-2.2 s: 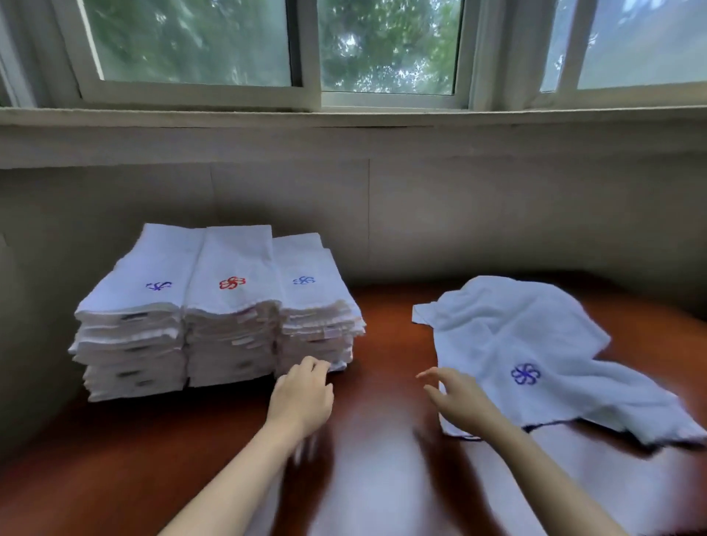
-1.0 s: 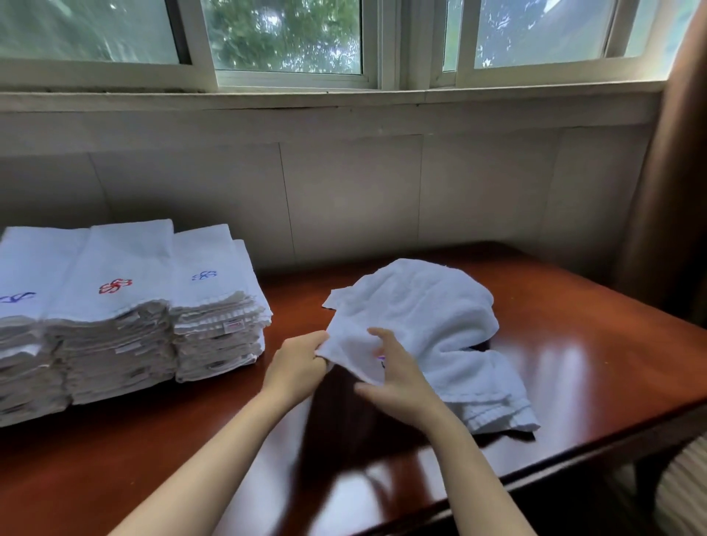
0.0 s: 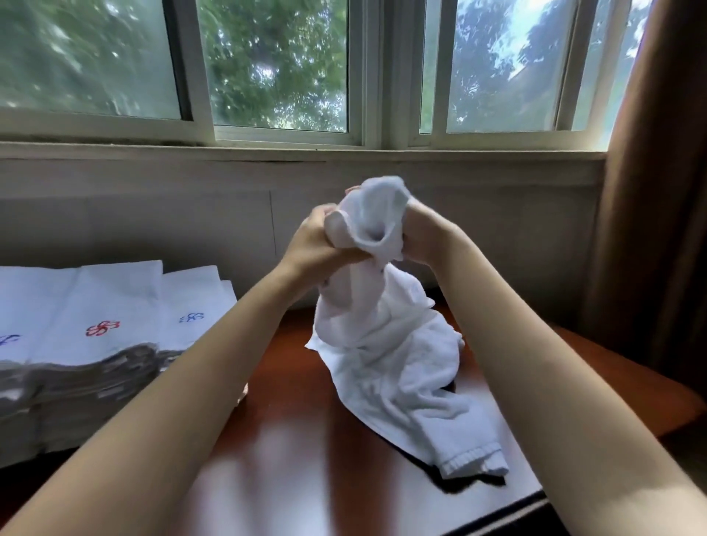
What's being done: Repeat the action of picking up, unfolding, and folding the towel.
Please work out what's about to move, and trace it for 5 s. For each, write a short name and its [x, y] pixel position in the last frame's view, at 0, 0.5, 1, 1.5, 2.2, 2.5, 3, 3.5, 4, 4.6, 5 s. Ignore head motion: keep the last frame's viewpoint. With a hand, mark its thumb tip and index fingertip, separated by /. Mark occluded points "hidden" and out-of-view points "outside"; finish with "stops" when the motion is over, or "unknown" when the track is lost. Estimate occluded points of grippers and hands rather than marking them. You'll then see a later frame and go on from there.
white towel with purple flower: [365, 249] [231, 307] outside outside outside outside outside outside outside outside outside
left hand: [378, 250]/[354, 229] [164, 239]/[200, 239] outside outside/[17, 521] [90, 500]/[96, 486] [184, 535]/[181, 501] [158, 479]/[181, 485] outside outside/[34, 517] [6, 535]/outside outside
right hand: [352, 218]/[357, 216] [314, 386]/[318, 347] [247, 404]/[263, 405] [299, 414]/[310, 420] [290, 444]/[313, 394] [291, 412]/[289, 401] [329, 400]/[353, 375] [272, 484]/[299, 430] [250, 471]/[256, 432] outside/[208, 514] [224, 451]/[239, 446]

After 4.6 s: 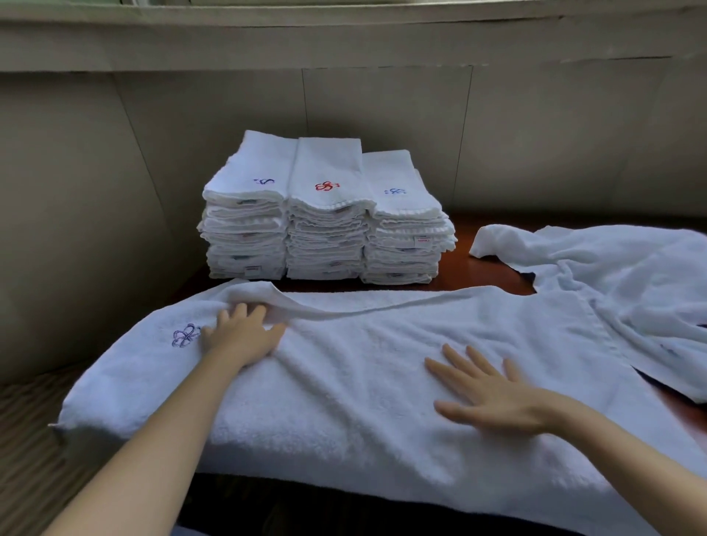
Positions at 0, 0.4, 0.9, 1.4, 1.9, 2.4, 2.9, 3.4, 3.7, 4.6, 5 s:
white towel with purple flower: [370, 392] [364, 390] [337, 382] [345, 382] [351, 386] [370, 365] [383, 359] [377, 375] [370, 377] [356, 381] [420, 386]
left hand: [280, 319]/[264, 305] [263, 295]/[263, 312] [193, 310]/[178, 305] [249, 314]/[278, 295] [197, 315]/[200, 303] [218, 282]/[222, 275] [205, 265]/[210, 259] [178, 334]/[180, 309] [181, 335]/[153, 320] [381, 329]/[369, 309] [512, 359]/[502, 327]
right hand: [435, 408]/[424, 356] [430, 313]/[438, 315] [344, 290]/[340, 286] [316, 288]/[306, 284] [387, 326]/[389, 316] [518, 274]/[524, 274] [547, 262]/[544, 263] [516, 339]/[504, 308] [430, 338]/[402, 324] [525, 332]/[502, 309] [652, 341]/[623, 312]

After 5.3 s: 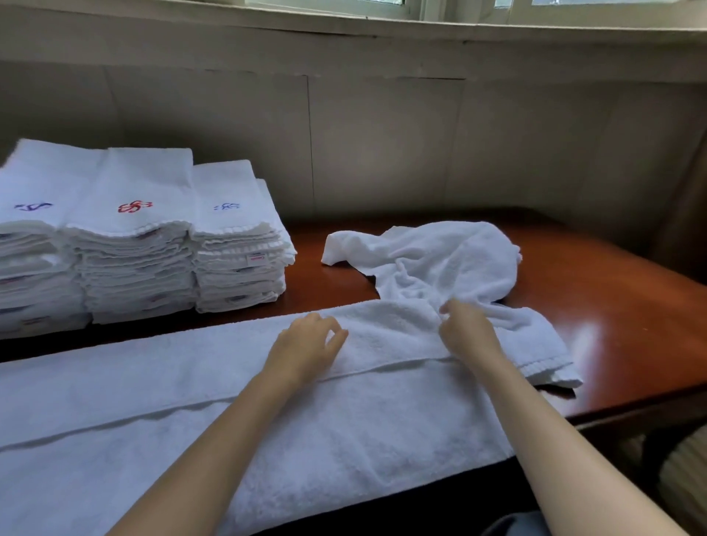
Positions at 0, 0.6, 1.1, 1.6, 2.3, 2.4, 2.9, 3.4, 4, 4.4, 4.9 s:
white towel with purple flower: [282, 409] [280, 408] [231, 422] [221, 406] [203, 402] [202, 400] [155, 365] [180, 352] [227, 377] [198, 388] [232, 379]
left hand: [343, 325]/[338, 328] [329, 344]/[313, 312] [169, 363]/[153, 338] [96, 355]/[86, 334] [29, 519]/[70, 458] outside/[25, 459] outside outside [93, 371]/[98, 346] [158, 355]/[173, 343] [242, 336]/[251, 334]
right hand: [450, 319]/[443, 314] [444, 292]/[441, 284] [342, 329]/[353, 306] [347, 307]/[352, 304] [192, 464]/[169, 437] [215, 444]/[176, 425] [262, 300]/[272, 306] [253, 297]/[274, 302] [270, 339]/[283, 343] [407, 347]/[394, 353] [454, 314]/[461, 314]

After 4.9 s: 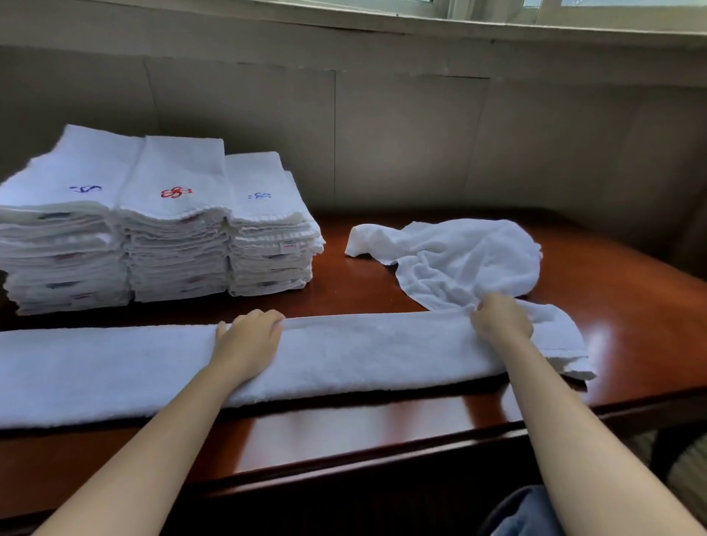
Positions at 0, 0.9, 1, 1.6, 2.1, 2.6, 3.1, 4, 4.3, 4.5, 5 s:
white towel with purple flower: [265, 359] [256, 365] [241, 364] [236, 362] [282, 359] [343, 344] [374, 351] [378, 341] [379, 341] [352, 335] [348, 366]
left hand: [276, 319]/[282, 318] [221, 329]/[240, 324] [193, 335]/[202, 333] outside [263, 364]/[273, 348] [236, 306]/[232, 291] [297, 326]/[250, 328] [298, 335]/[276, 340] [305, 347]/[290, 334] [266, 315]/[234, 295] [262, 324]/[218, 314]
right hand: [477, 307]/[483, 308] [287, 324]/[286, 324] [261, 327]/[263, 330] [193, 359]/[194, 345] [283, 288]/[272, 308] [423, 289]/[417, 284] [464, 298]/[472, 318] [480, 304]/[485, 310] [479, 303]/[475, 286] [409, 320]/[412, 316] [400, 351]/[427, 352]

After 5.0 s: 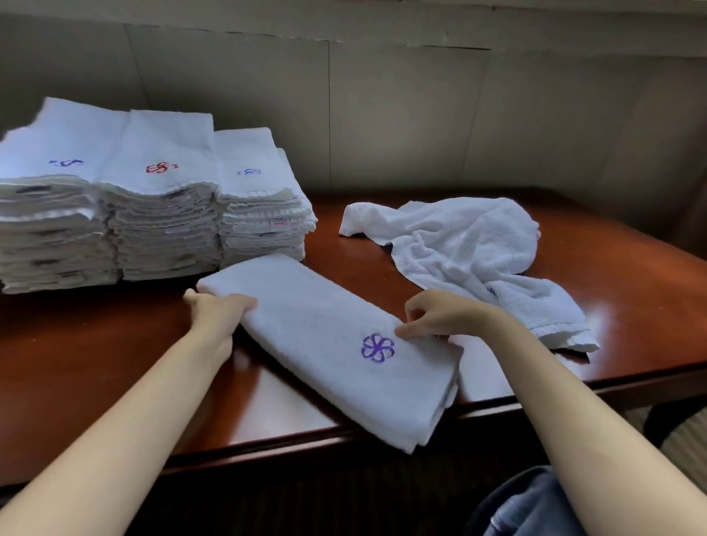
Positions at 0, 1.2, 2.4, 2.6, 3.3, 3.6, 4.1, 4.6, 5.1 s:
white towel with purple flower: [337, 343] [326, 341] [260, 168] [261, 170] [245, 148] [251, 153] stops
white towel with blue flower: [475, 256] [475, 256] [475, 256] [475, 256] [475, 256] [475, 256] [475, 243] [487, 235] [453, 250]
left hand: [252, 302]/[207, 292] [269, 311]/[275, 248] [211, 143]/[191, 133] [227, 149]/[226, 150] [251, 182]/[244, 170] [260, 229]/[250, 189] [403, 306]/[407, 281] [428, 342]/[434, 325] [328, 297]/[332, 291]
right hand: [392, 329]/[418, 329] [338, 301]/[325, 257] [263, 138]/[269, 123] [276, 149]/[273, 143] [246, 160]/[239, 165] [318, 230]/[304, 234] [479, 304]/[480, 288] [487, 298]/[485, 283] [506, 280]/[491, 260]

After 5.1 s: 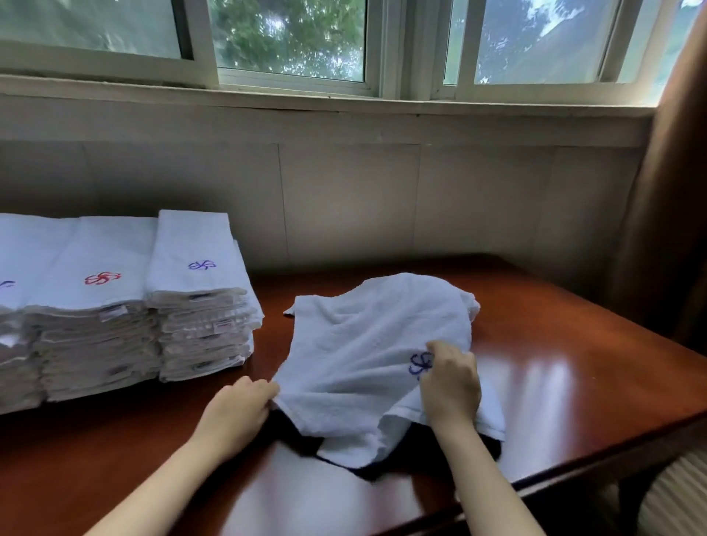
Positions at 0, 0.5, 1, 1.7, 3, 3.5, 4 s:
white towel with blue flower: [381, 354] [354, 369] [322, 390] [313, 395] [235, 385] [238, 437] [235, 441]
left hand: [269, 402]/[274, 394] [219, 428]/[258, 399] [141, 418]/[134, 408] outside/[233, 496] unknown
right hand: [441, 370]/[427, 348] [314, 427]/[319, 420] [328, 425]/[315, 419] [322, 423]/[294, 423] [285, 383]/[296, 417] [262, 364]/[268, 340] [287, 397]/[295, 374]

